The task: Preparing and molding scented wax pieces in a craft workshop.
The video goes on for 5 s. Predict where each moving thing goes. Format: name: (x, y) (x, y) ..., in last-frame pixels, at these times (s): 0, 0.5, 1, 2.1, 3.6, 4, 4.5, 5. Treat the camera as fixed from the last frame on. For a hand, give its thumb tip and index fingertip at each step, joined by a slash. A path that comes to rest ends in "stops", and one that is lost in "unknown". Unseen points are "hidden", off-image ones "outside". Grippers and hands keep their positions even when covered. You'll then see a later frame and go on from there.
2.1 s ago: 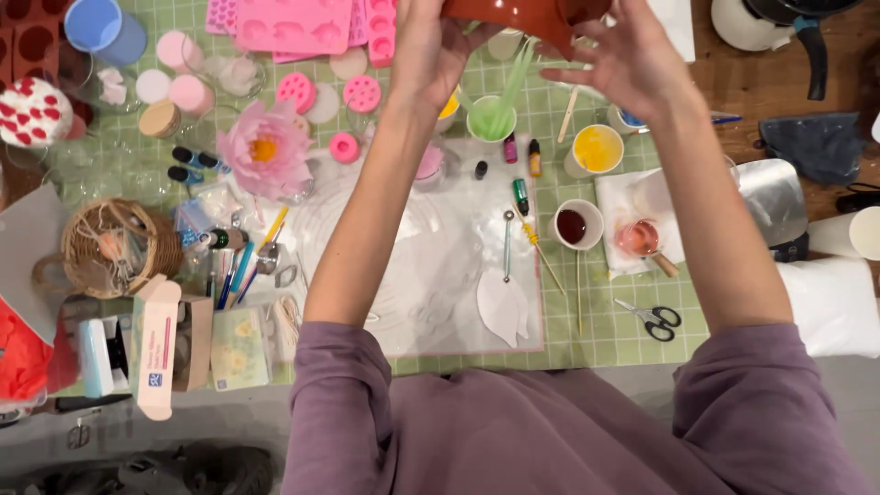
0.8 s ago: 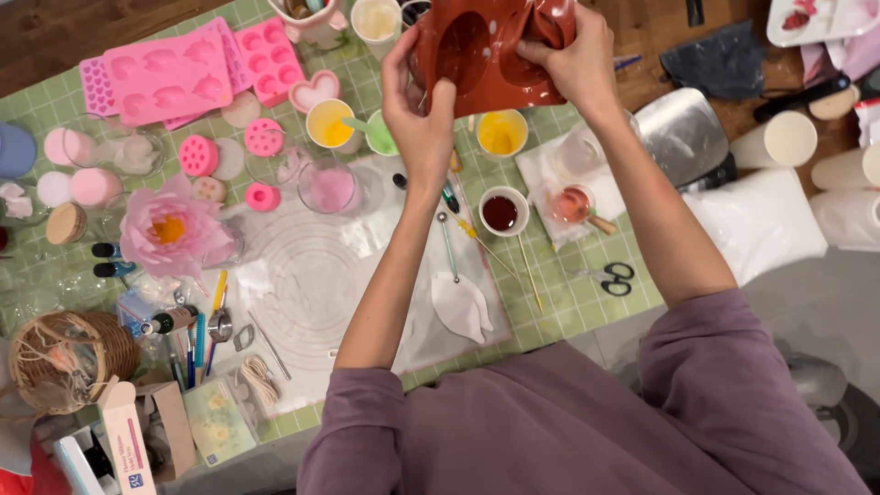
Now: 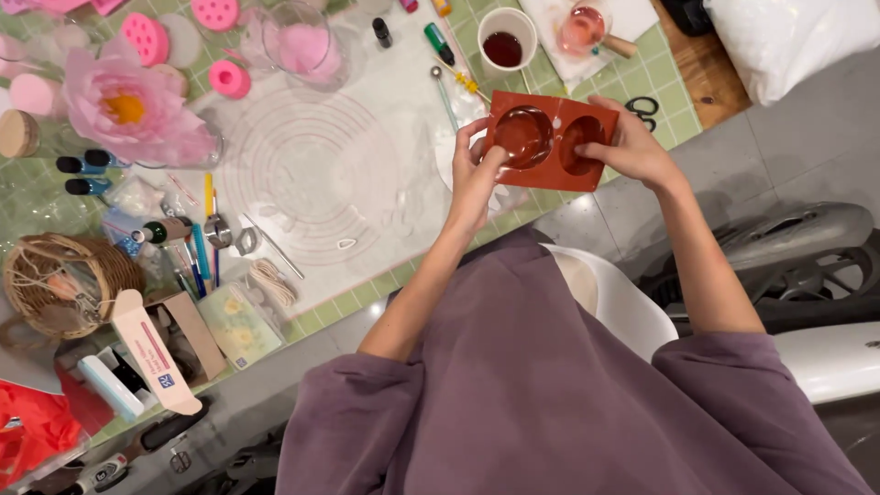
large red-brown two-cavity silicone mold: (550, 142) (618, 145) (627, 135) (646, 121) (650, 115) (661, 130) (656, 142) (654, 136)
left hand: (502, 148)/(490, 118) (578, 118)/(569, 84) (649, 125)/(638, 121) (652, 131)/(648, 120) (641, 119)/(642, 104) (646, 126)/(653, 101) (633, 129)/(642, 113) (637, 123)/(640, 117)
right hand: (586, 147)/(590, 104) (638, 140)/(627, 139) (653, 125)/(638, 131) (672, 131)/(661, 123) (686, 108)/(669, 103) (686, 119)/(677, 121) (670, 135)/(660, 134) (671, 133)/(662, 130)

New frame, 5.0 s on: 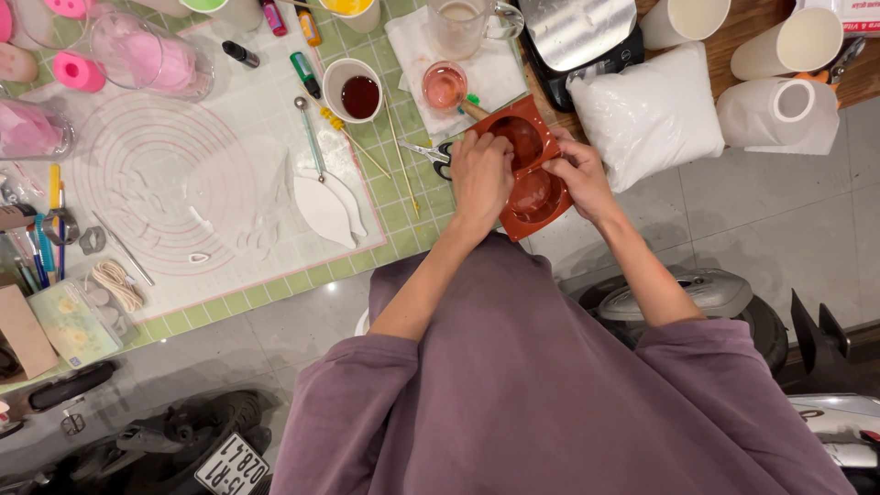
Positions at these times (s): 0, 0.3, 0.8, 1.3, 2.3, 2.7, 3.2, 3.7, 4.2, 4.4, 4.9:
large red-brown two-cavity silicone mold: (527, 168) (530, 164) (533, 163) (554, 150) (521, 163) (526, 162) (554, 169) (516, 210) (446, 247) (424, 224) (609, 142)
left hand: (507, 156)/(509, 150) (508, 164)/(512, 156) (509, 154)/(509, 149) (440, 136)/(443, 145) (499, 174)/(496, 171) (500, 172)/(497, 170) (495, 185)/(501, 172) (514, 209)/(501, 149) (406, 277)/(406, 213) (364, 252)/(362, 195) (389, 178)/(403, 163)
right hand: (546, 164)/(538, 161) (552, 165)/(544, 160) (557, 164)/(560, 166) (580, 146)/(578, 144) (512, 163)/(537, 139) (535, 155)/(535, 147) (554, 170)/(552, 148) (530, 197)/(525, 184) (463, 204)/(456, 189) (452, 193)/(447, 178) (612, 121)/(617, 88)

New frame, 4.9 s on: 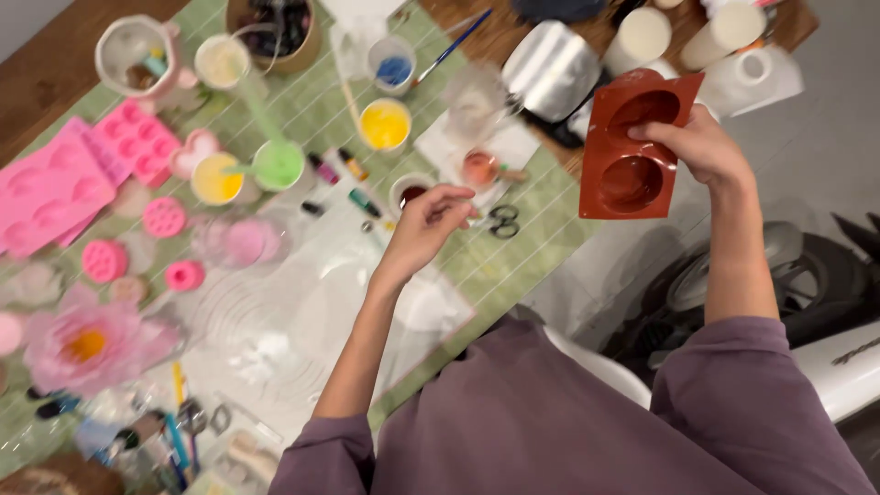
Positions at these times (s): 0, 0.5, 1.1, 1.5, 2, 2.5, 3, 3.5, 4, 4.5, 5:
large red-brown two-cavity silicone mold: (637, 146) (563, 43) outside stops
small red-brown two-cavity silicone mold: hidden hidden hidden hidden hidden hidden outside outside outside outside (154, 58)
left hand: (465, 208)/(473, 196) (492, 166)/(500, 158) (517, 75)/(539, 67) (657, 68)/(653, 63) (598, 64)/(605, 79) outside outside outside outside outside (133, 14)/(140, 19)
right hand: (634, 129)/(629, 107) (587, 27)/(585, 39) (683, 19)/(612, 35) (752, 48)/(667, 47) (634, 12)/(615, 21) (289, 131)/(282, 129) (90, 172)/(83, 173) (108, 160)/(103, 161) (133, 134)/(126, 135) (308, 51)/(300, 53) (432, 19)/(421, 20)

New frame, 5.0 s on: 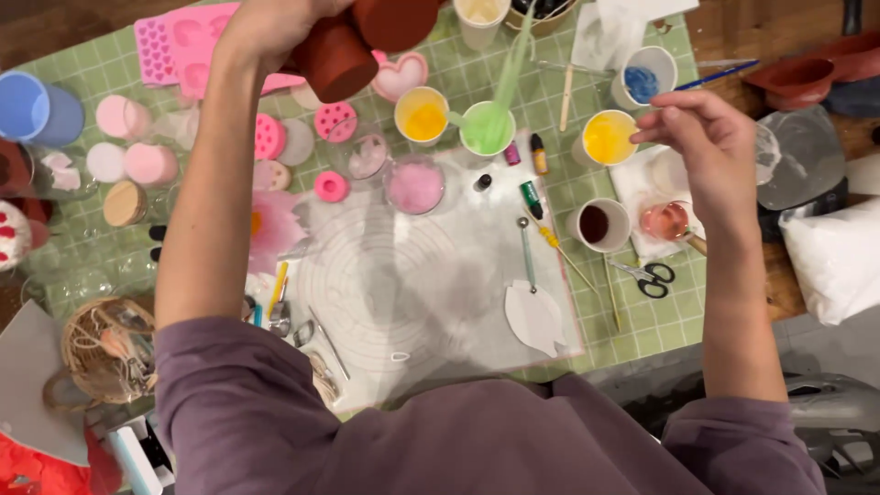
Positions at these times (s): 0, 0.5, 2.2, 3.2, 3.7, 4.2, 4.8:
small red-brown two-cavity silicone mold: (364, 41) (450, 24) (475, 53) (492, 55) (497, 47) (467, 40) (467, 40)
white paper cup of cream wax: (480, 16) (480, 16) outside outside (647, 4) stops
long green wax-coated stirrer: (510, 77) (510, 77) (510, 77) (510, 77) (510, 77) outside (503, 9)
left hand: outside (463, 1)/outside (491, 31)/(493, 23) (482, 33)/(485, 20) (486, 27)/(484, 14) (516, 40)/(517, 31) (509, 36)/(506, 38)
right hand: (672, 110)/(656, 103) (619, 20)/(608, 20) outside outside outside unknown

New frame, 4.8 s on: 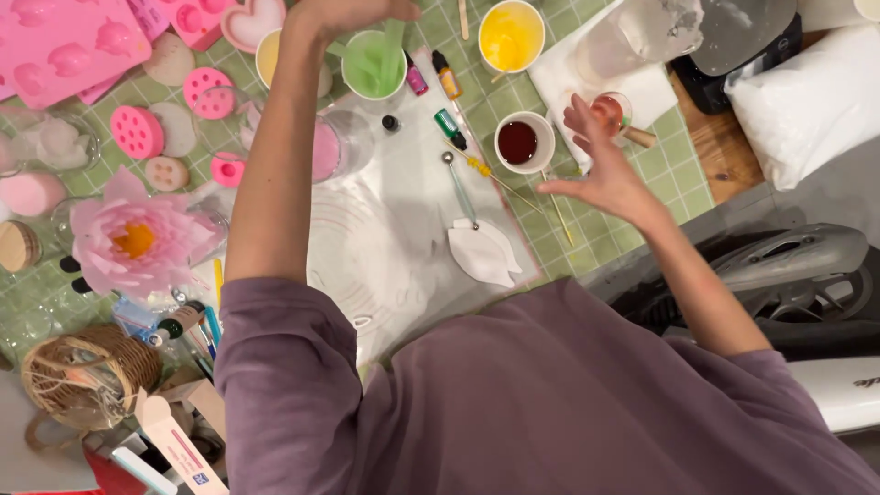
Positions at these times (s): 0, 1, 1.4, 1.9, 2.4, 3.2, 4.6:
white paper cup for dark red wax: (524, 143) (517, 201) (358, 199) (231, 61) (246, 44) (257, 53) (266, 47)
long green wax-coated stirrer: (393, 36) (382, 81) stops
left hand: (414, 18)/(409, 12) (528, 207)/(488, 160) (400, 185)/(325, 116) (285, 88)/outside (282, 74)/(246, 6) (282, 82)/(248, 13) (273, 74)/(264, 21)
right hand: (542, 181)/(572, 97) (529, 196)/(524, 155) (480, 217)/(471, 164) (462, 198)/(445, 167) (461, 188)/(448, 174) stops

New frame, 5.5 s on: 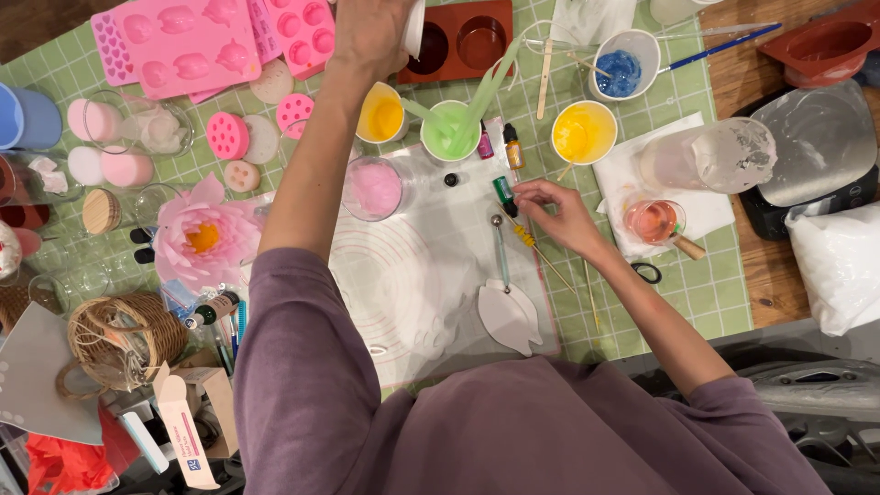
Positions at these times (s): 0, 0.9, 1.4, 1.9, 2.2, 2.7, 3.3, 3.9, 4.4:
white paper cup for dark red wax: hidden hidden hidden (408, 33) (378, 18) (492, 182) (550, 195) stops
right hand: (522, 204)/(514, 189) (521, 206)/(514, 190) (523, 206)/(514, 192) (525, 206)/(519, 191) (533, 206)/(527, 191) (569, 213)/(564, 199) (555, 265)/(553, 261) (502, 240)/(499, 235) (475, 233)/(471, 228)

